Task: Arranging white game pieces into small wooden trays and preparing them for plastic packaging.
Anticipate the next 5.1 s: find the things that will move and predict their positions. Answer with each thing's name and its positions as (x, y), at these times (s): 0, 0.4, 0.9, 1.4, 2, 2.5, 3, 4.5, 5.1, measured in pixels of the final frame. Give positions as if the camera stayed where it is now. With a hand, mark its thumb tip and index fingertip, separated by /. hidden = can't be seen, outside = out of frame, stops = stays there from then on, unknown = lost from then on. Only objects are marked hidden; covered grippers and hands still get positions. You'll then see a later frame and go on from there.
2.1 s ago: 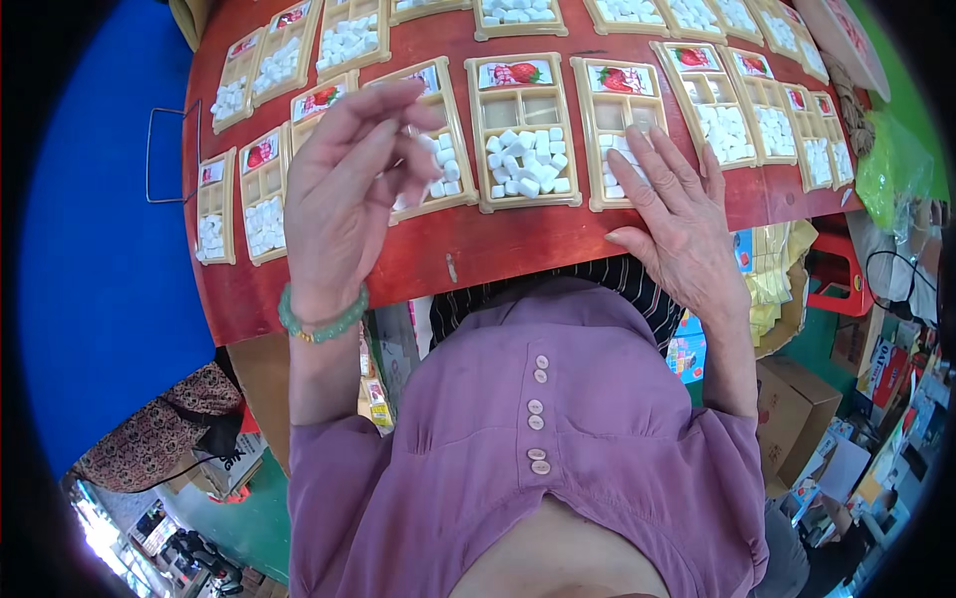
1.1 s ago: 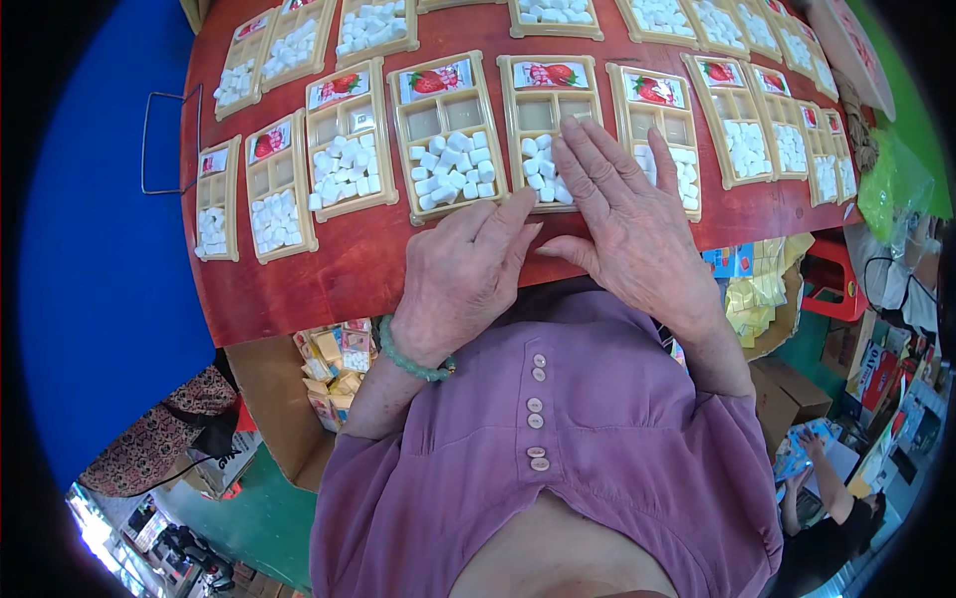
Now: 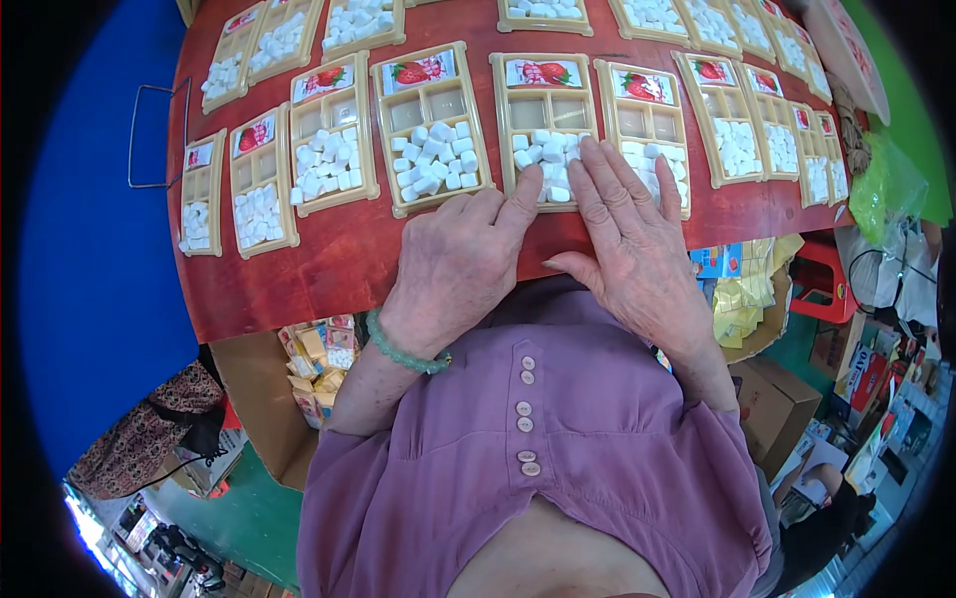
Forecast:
left hand: (509, 220)/(534, 166) (532, 225)/(528, 153) (525, 231)/(521, 160) (408, 192)/(467, 157) (425, 262)/(469, 202) (434, 223)/(416, 192) (428, 228)/(421, 198) (470, 238)/(442, 169) (450, 232)/(426, 176)
right hand: (556, 267)/(576, 161) (544, 278)/(560, 166) (536, 264)/(547, 152) (514, 296)/(488, 228) (483, 291)/(455, 270) (421, 154)/(412, 142) (429, 150)/(417, 139) (489, 190)/(460, 140) (488, 219)/(451, 184)

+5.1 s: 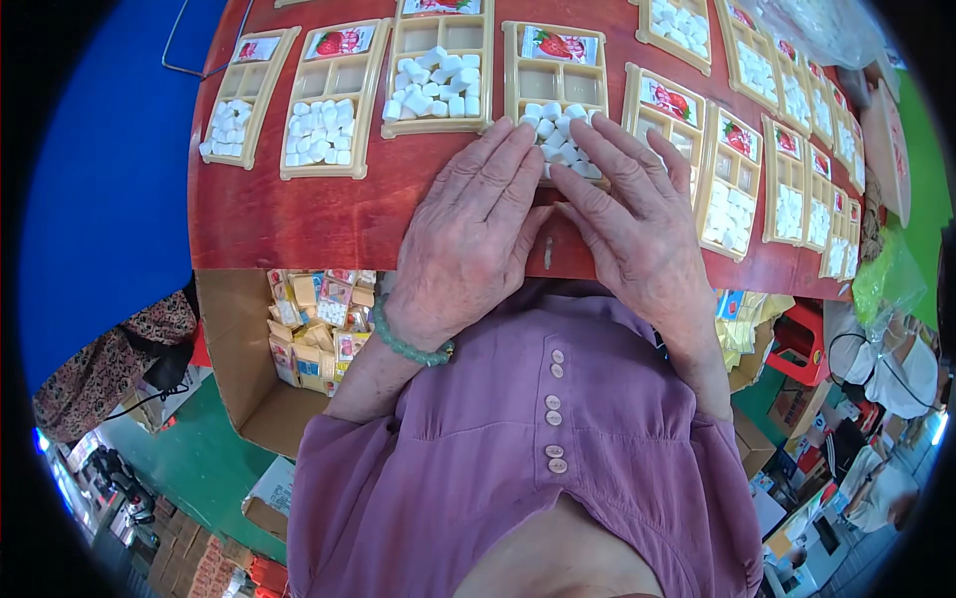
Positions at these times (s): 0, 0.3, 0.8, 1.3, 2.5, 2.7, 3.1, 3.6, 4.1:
left hand: (535, 212)/(537, 148) (527, 207)/(548, 144) (536, 204)/(538, 139) (536, 212)/(555, 133) (527, 220)/(556, 159) (527, 220)/(555, 159) (539, 226)/(547, 157) (530, 224)/(549, 154) (538, 219)/(560, 137)
right hand: (578, 210)/(558, 165) (569, 214)/(557, 166) (576, 199)/(580, 126) (567, 206)/(573, 115) (566, 228)/(592, 131) (567, 236)/(590, 129) (553, 260)/(567, 154) (561, 274)/(562, 180) (560, 240)/(582, 138)

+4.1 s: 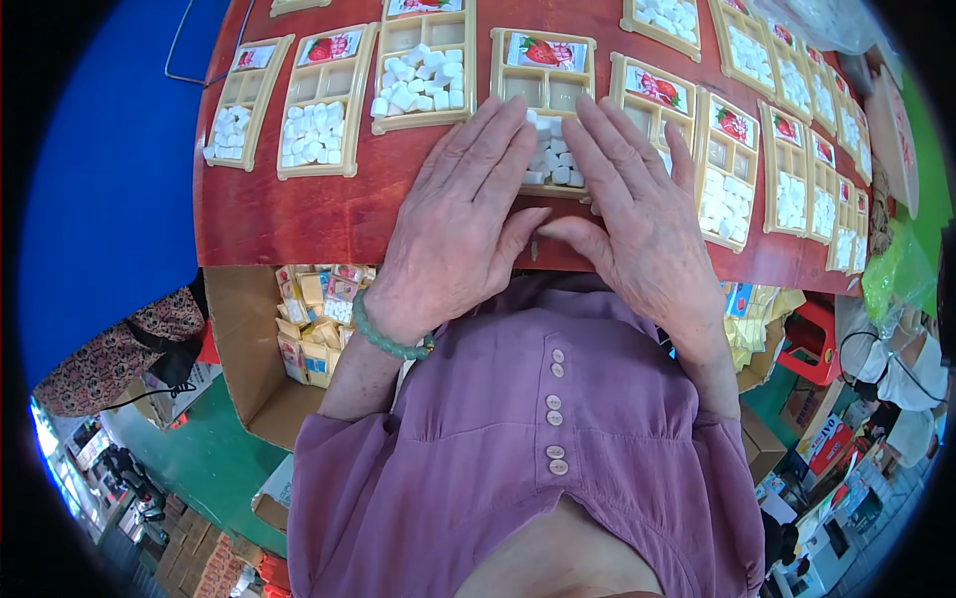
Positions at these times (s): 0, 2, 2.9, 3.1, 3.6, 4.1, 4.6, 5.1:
left hand: (525, 210)/(540, 127) (436, 168)/(431, 79) (459, 162)/(425, 80) (461, 163)/(419, 78) (455, 168)/(425, 80) (460, 169)/(418, 82) (458, 176)/(408, 94) (456, 171)/(419, 97)
right hand: (548, 231)/(566, 128) (442, 176)/(453, 56) (470, 185)/(472, 62) (468, 170)/(469, 46) (465, 159)/(461, 51) (472, 169)/(460, 55) (475, 183)/(467, 57) (470, 204)/(460, 81)

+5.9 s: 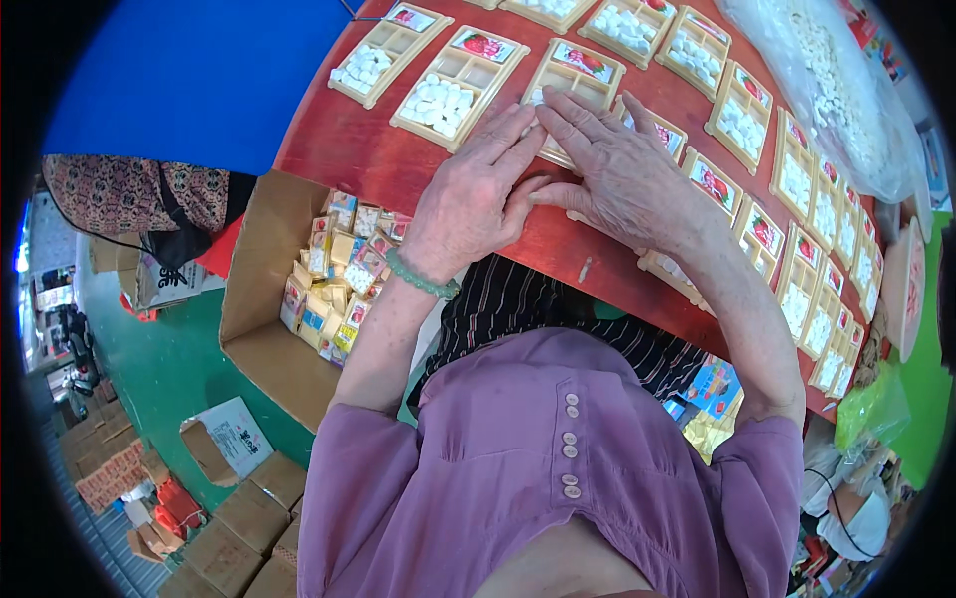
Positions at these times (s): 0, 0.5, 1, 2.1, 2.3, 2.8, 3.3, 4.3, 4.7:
left hand: (531, 183)/(539, 130) (539, 188)/(544, 131) (543, 188)/(544, 133) (447, 145)/(417, 81) (400, 114)/(360, 63) (397, 106)/(358, 70) (400, 110)/(364, 72) (412, 119)/(374, 55) (414, 118)/(373, 56)
right hand: (542, 196)/(546, 104) (556, 198)/(566, 111) (560, 198)/(566, 108) (464, 201)/(455, 103) (464, 208)/(453, 110) (457, 222)/(447, 116) (408, 138)/(396, 67) (402, 133)/(393, 63) (400, 137)/(388, 61)

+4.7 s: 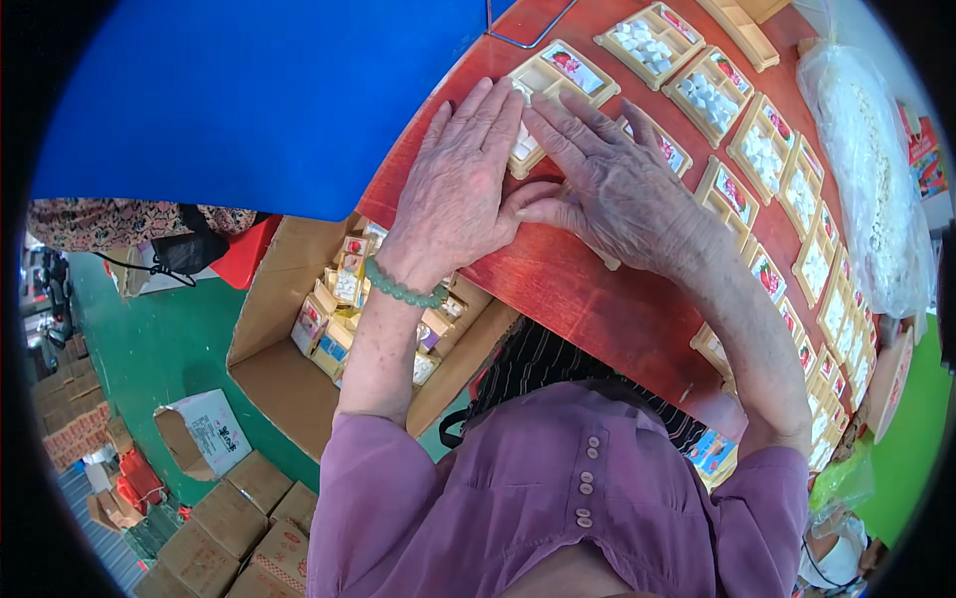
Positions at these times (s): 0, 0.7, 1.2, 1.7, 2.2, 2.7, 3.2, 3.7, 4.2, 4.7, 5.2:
left hand: (546, 191)/(515, 96) (531, 186)/(512, 95) (546, 152)/(531, 68) (617, 64)/(618, 7) (610, 68)/(621, 25) (616, 76)/(629, 38) (624, 94)/(632, 43) (641, 114)/(627, 43) stops
right hand: (533, 213)/(535, 112) (546, 167)/(573, 68) (646, 90)/(666, 42) (656, 74)/(663, 66) (662, 64)/(667, 60) (672, 66)/(676, 57) (658, 93)/(662, 51) unknown

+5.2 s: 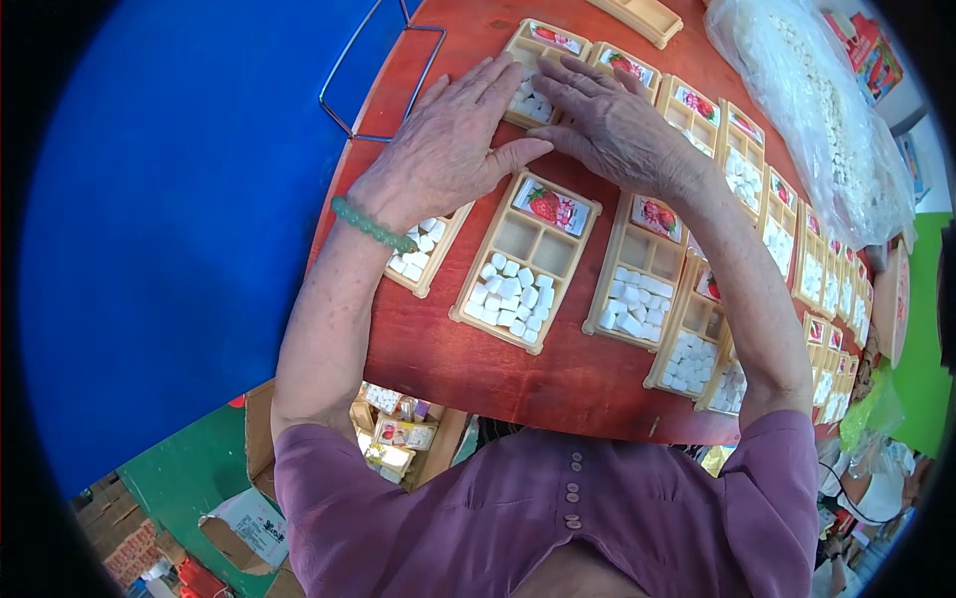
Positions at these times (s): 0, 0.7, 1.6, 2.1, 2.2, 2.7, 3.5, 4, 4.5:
right hand: (545, 134)/(543, 73) (552, 94)/(544, 53) (587, 102)/(578, 54) (552, 151)/(547, 89) (549, 151)/(544, 88) (544, 150)/(544, 91) (644, 112)/(639, 70) (621, 175)/(625, 108) (607, 192)/(615, 119)

